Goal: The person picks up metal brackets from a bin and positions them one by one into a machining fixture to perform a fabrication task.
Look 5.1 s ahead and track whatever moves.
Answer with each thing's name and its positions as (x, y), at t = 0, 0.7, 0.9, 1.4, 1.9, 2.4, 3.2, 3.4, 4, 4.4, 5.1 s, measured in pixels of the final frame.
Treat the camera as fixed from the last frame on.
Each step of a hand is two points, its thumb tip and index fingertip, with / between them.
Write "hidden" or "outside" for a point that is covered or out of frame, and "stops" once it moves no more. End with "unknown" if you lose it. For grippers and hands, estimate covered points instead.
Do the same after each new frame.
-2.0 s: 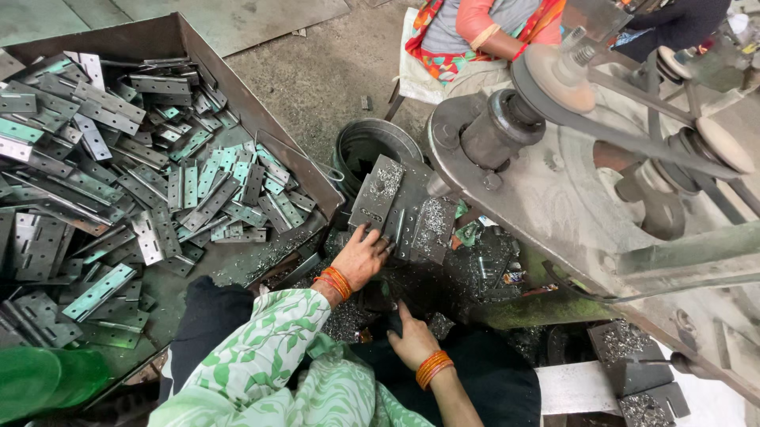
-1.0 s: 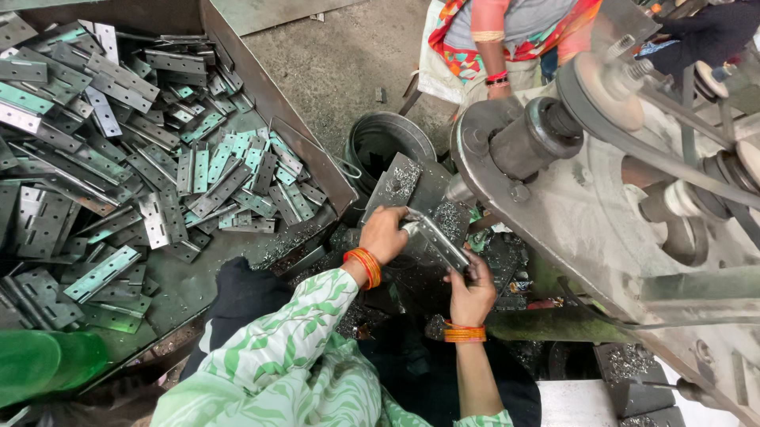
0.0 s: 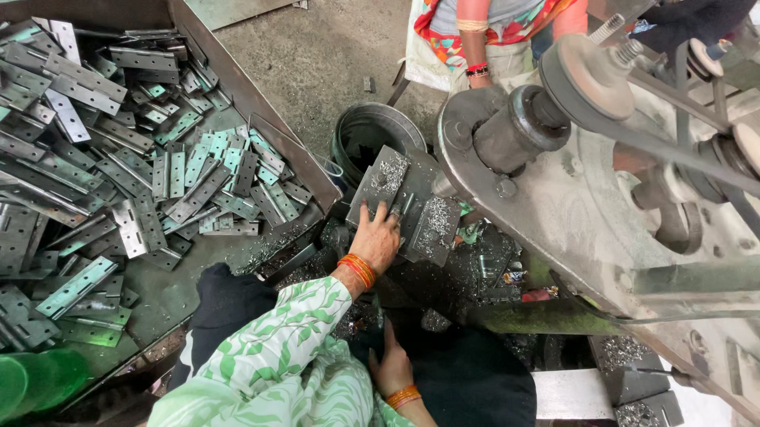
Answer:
steel hinge bracket: (407, 215) (407, 207) (408, 205) (414, 197) (411, 193) (413, 194) (417, 182) stops
steel hinge bracket: hidden hidden hidden hidden hidden hidden hidden (271, 191) (320, 195) (399, 229) (404, 212)
dark metal lever handle: (379, 326) (376, 326) (384, 316) (380, 322) (383, 319) (384, 318) (388, 305) (388, 303) (387, 305) (388, 303) (384, 312)
left hand: (390, 242)/(391, 227) (393, 234)/(395, 223) (395, 230)/(394, 221) (397, 226)/(399, 215) (396, 226)/(393, 219) (398, 226)/(397, 213) (301, 198)/(302, 179) (298, 213)/(296, 205) (310, 209)/(318, 195) (388, 262)/(402, 250) (391, 244)/(388, 234)
right hand: (370, 351)/(390, 315) (367, 356)/(389, 320) (377, 348)/(398, 309) (373, 354)/(393, 317) (376, 349)/(395, 307) (380, 351)/(398, 312) (381, 334)/(398, 296) (383, 333)/(400, 296) (381, 336)/(399, 298) (382, 336)/(399, 298) (378, 343)/(397, 303)

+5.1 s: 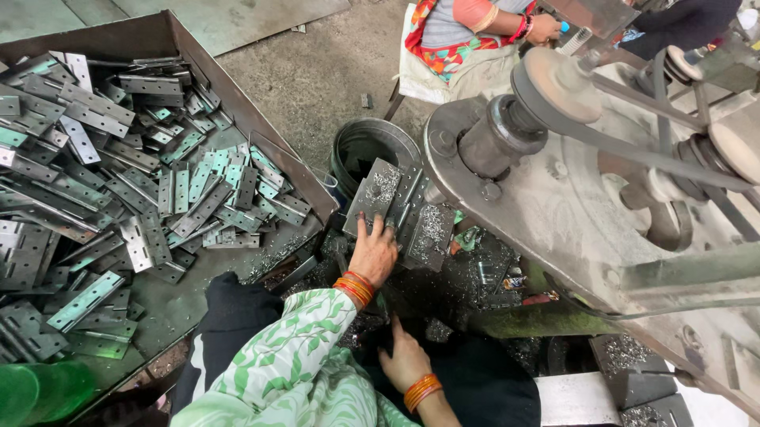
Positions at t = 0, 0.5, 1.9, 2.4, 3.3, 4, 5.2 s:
steel hinge bracket: (401, 221) (400, 223) (403, 222) (404, 217) (404, 217) (408, 209) (408, 204)
left hand: (389, 253)/(386, 243) (392, 261)/(387, 252) (389, 256)/(387, 249) (386, 251)/(387, 241) (391, 254)/(388, 248) (390, 240)/(389, 236) (392, 233)/(391, 229)
right hand: (380, 351)/(398, 311) (382, 349)/(399, 308) (382, 343)/(397, 302) (376, 354)/(394, 314) (386, 341)/(400, 299) (389, 338)/(400, 305) (380, 348)/(398, 311)

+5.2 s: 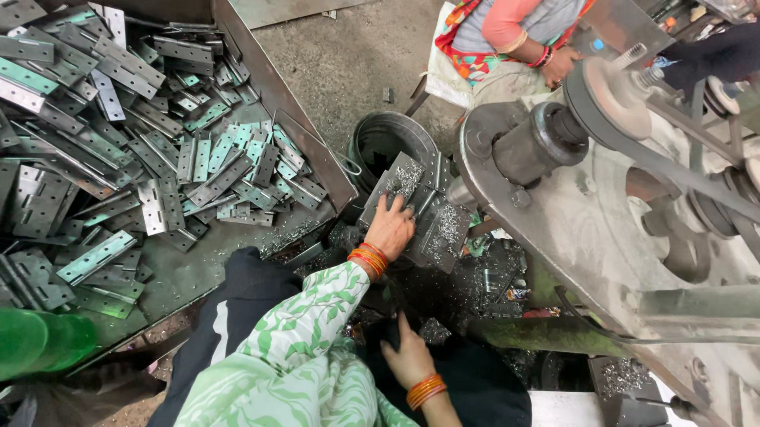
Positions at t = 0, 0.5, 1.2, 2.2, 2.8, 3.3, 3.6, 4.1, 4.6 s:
steel hinge bracket: (425, 202) (429, 197) (426, 195) (412, 237) (432, 244) (420, 227) (416, 220) (416, 213) (419, 210)
dark metal lever handle: (391, 317) (384, 323) (379, 325) (396, 310) (397, 301) (397, 301) (394, 310) (392, 310) (385, 318)
left hand: (406, 229)/(405, 225) (410, 220)/(409, 216) (410, 220)/(409, 211) (396, 263)/(397, 251) (406, 227)/(414, 219) (404, 254)/(401, 244) (401, 246)/(401, 234) (398, 242)/(399, 231) (405, 231)/(405, 222)
right hand: (382, 343)/(403, 308) (374, 348)/(396, 310) (371, 353)/(392, 315) (390, 336)/(410, 303) (439, 262)/(447, 249) (413, 271)/(424, 249) (386, 343)/(407, 308) (385, 341)/(404, 306) (376, 353)/(400, 312)

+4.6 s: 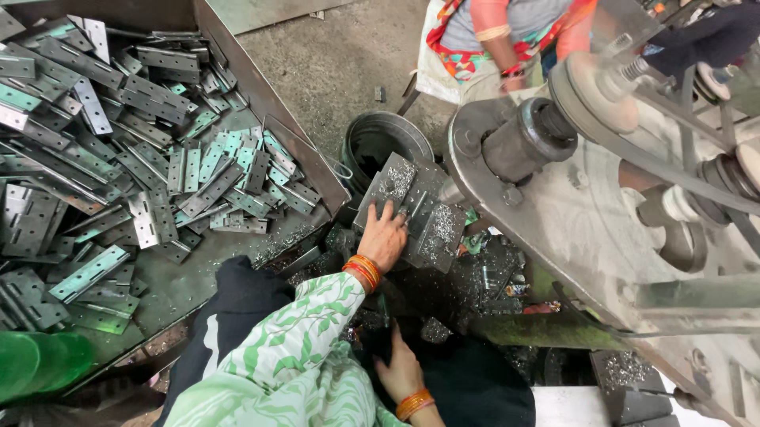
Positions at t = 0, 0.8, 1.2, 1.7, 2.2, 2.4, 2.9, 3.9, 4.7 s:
steel hinge bracket: (414, 213) (417, 201) (422, 198) (427, 189) stops
steel hinge bracket: (211, 192) (211, 192) (211, 192) (211, 192) (211, 192) (221, 182) (248, 180) (414, 234) (411, 219)
dark metal lever handle: (384, 323) (383, 318) (382, 324) (398, 310) (393, 304) (396, 305) (391, 309) (394, 311) (387, 320)
left hand: (401, 235)/(401, 226) (400, 237)/(399, 226) (406, 232)/(405, 220) (357, 208)/(362, 186) (254, 184)/(243, 167) (239, 190)/(232, 174) (258, 193)/(228, 177) (392, 262)/(396, 247) (397, 247)/(398, 236)
right hand: (375, 358)/(398, 316) (375, 353)/(394, 312) (377, 358)/(395, 318) (394, 337)/(408, 304) (390, 332)/(404, 297) (393, 333)/(408, 296) (388, 339)/(403, 301) (389, 343)/(406, 306) (378, 354)/(401, 314)

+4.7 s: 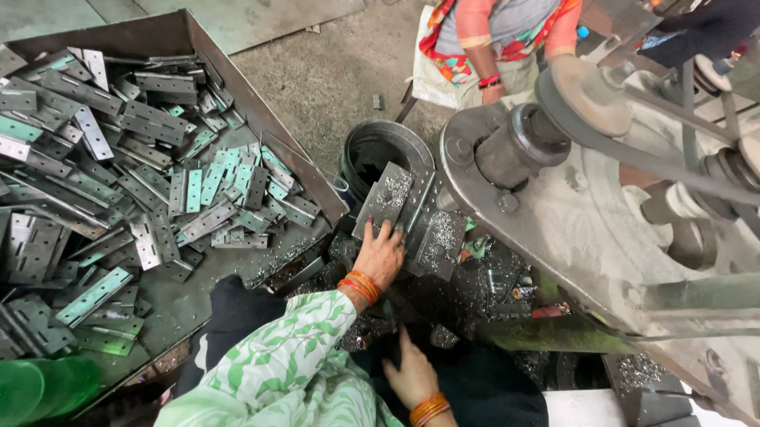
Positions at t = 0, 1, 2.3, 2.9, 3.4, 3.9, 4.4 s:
steel hinge bracket: (410, 225) (415, 215) (419, 204) (408, 233) (401, 249) (438, 252) (421, 249)
left hand: (399, 254)/(399, 243) (399, 243)/(398, 236) (405, 233)/(405, 223) (389, 273)/(390, 256) (387, 275)/(390, 262) (407, 236)/(411, 226) (387, 234)/(393, 212)
right hand: (384, 362)/(406, 321) (375, 368)/(395, 329) (371, 366)/(393, 325) (391, 347)/(408, 309) (386, 347)/(406, 315) (443, 274)/(451, 258) (432, 276)/(437, 260)

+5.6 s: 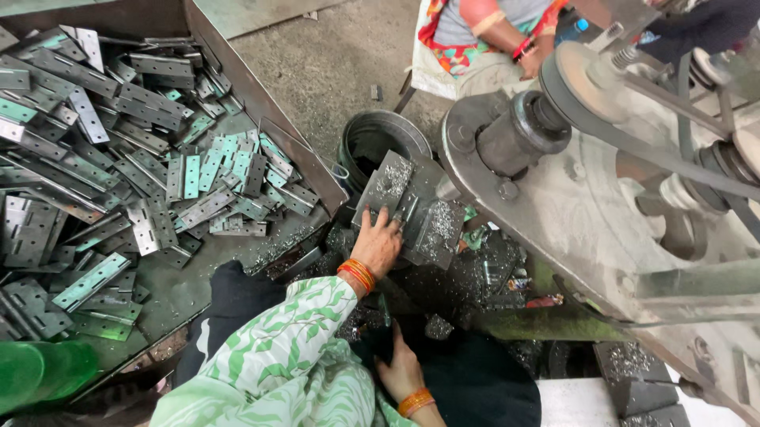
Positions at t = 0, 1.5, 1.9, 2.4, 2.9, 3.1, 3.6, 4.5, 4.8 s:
steel hinge bracket: (408, 216) (413, 195) (417, 188) stops
steel hinge bracket: (204, 209) (204, 209) (204, 209) (204, 209) (204, 209) (204, 209) (196, 212) (402, 243) (405, 240)
dark metal lever handle: (385, 323) (384, 319) (386, 324) (393, 306) (393, 306) (390, 308) stops
left hand: (394, 243)/(396, 229) (399, 224)/(398, 210) (391, 214)/(390, 199) (240, 188)/(235, 178) (243, 197)/(242, 192) (244, 198)/(242, 191) (228, 215)/(219, 197) (371, 257)/(392, 249) (387, 260)/(389, 242)
right hand: (377, 359)/(399, 317) (381, 347)/(397, 313) (377, 350)/(397, 311) (390, 336)/(403, 300) (391, 337)/(404, 301) (387, 337)/(400, 301) (388, 338)/(402, 302) stops

